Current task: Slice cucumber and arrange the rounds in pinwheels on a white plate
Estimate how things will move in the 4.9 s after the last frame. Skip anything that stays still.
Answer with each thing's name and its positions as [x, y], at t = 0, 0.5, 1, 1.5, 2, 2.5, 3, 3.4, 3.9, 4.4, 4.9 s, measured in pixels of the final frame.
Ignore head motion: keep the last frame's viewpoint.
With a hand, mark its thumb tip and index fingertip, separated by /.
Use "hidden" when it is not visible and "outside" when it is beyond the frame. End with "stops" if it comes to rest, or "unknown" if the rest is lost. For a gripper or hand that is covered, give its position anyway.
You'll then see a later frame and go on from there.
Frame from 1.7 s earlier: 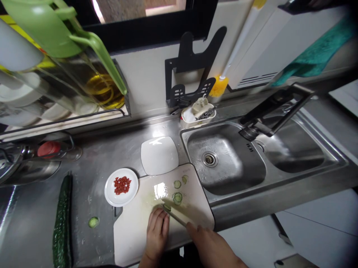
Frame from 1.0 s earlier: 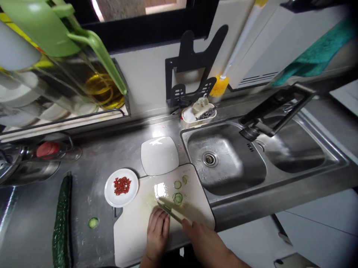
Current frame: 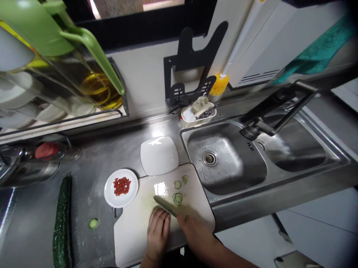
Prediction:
kitchen cleaver: [169, 208] [175, 209] [179, 218] [179, 217] [176, 215] [173, 212] [170, 209] [171, 205] [179, 217] [178, 217] [176, 214]
right hand: [188, 223]/[180, 220] [199, 229]/[185, 221] [207, 239]/[191, 232] [204, 238]/[191, 233] [199, 234]/[187, 230] [194, 231]/[184, 228] [190, 226]/[181, 222] [192, 224]/[182, 220] [205, 239]/[190, 232] [202, 237]/[189, 233] [201, 235]/[188, 231]

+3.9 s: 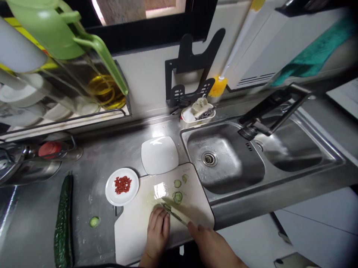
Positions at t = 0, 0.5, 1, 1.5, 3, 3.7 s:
kitchen cleaver: [179, 215] [178, 214] [176, 212] [174, 211] [175, 205] [179, 217]
right hand: [205, 236]/[190, 229] [202, 234]/[189, 230] [200, 232]/[187, 229] [197, 230]/[185, 228] [197, 226]/[185, 218] [206, 239]/[191, 233]

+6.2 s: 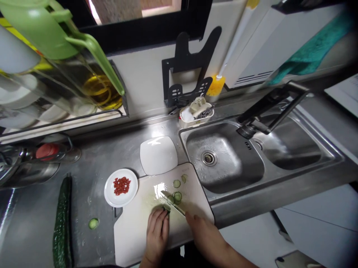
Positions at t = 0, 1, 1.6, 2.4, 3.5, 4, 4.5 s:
kitchen cleaver: hidden [178, 216] [176, 215] [173, 212] [167, 208] [169, 210] [172, 213]
short cut cucumber piece: [165, 210] [164, 212] [163, 212] hidden hidden [132, 226] [114, 229]
left hand: [165, 219]/[168, 211] [165, 219]/[167, 213] [164, 219]/[167, 213] [164, 219]/[168, 214] [164, 219]/[168, 213] [136, 224]/[132, 216] [119, 227]/[111, 218]

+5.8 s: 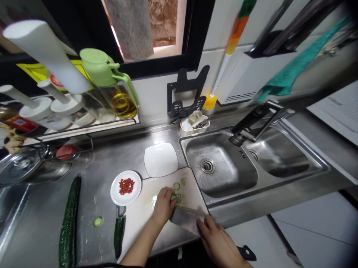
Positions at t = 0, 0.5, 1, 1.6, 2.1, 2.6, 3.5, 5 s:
kitchen cleaver: [189, 221] [190, 225] [190, 225] [188, 225] [183, 222] [171, 213] [169, 212] [182, 221]
thin cucumber round: [173, 198] [172, 199] [172, 199] [167, 200] [156, 203] [156, 203] [156, 203] [140, 206]
left hand: [175, 198]/[176, 193] [171, 201]/[173, 198] [170, 201]/[172, 201] [162, 201]/[164, 204] [152, 205]/[155, 205] [151, 203]/[154, 205] [151, 203]/[154, 205] [167, 201]/[169, 202]
right hand: [208, 235]/[197, 224] [214, 244]/[203, 239] [213, 246]/[201, 238] [212, 244]/[201, 239] [205, 238]/[195, 234] [190, 228]/[179, 224] [186, 228]/[176, 222] [203, 241]/[191, 234]

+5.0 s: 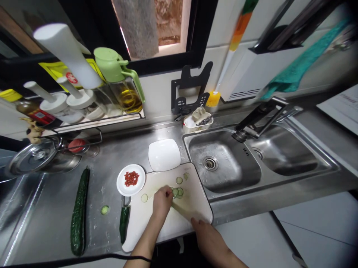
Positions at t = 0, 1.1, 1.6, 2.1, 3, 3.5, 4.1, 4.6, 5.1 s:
kitchen cleaver: [184, 213] [184, 213] [184, 212] [182, 210] [177, 204] [180, 208] [183, 210] stops
thin cucumber round: [174, 192] [177, 192] [173, 190] [165, 196] [164, 195] [164, 194] [144, 198] stops
left hand: [170, 193]/[172, 195] [175, 196]/[176, 193] [170, 190]/[172, 193] [160, 197]/[162, 199] [159, 195]/[161, 197] [159, 195]/[162, 198] [140, 200]/[142, 199] [162, 194]/[163, 193] [171, 196]/[172, 196]
right hand: [204, 231]/[192, 225] [204, 230]/[193, 225] [204, 230]/[193, 224] [204, 230]/[193, 224] [194, 218]/[185, 213] [200, 226]/[190, 218] [205, 230]/[194, 224] stops

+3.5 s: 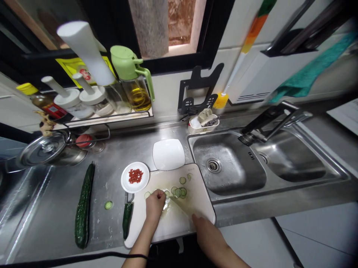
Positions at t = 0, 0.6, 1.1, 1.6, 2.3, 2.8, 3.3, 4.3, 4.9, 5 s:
thin cucumber round: [167, 194] [148, 196] stops
thin cucumber round: [175, 191] [175, 191] [175, 191] [177, 192] [168, 192] [165, 194] stops
left hand: [163, 194]/[165, 197] [144, 197]/[145, 197] [166, 193]/[166, 192] [175, 195]/[175, 195] [168, 193]/[168, 192] [165, 196]/[164, 195] [163, 198]/[165, 197] stops
right hand: [204, 227]/[193, 218] [209, 231]/[197, 225] [209, 232]/[198, 224] [209, 232]/[198, 224] [208, 231]/[197, 224] [209, 231]/[198, 225] [209, 231]/[197, 225] [197, 220]/[188, 215] [202, 229]/[193, 220] [205, 231]/[195, 224]

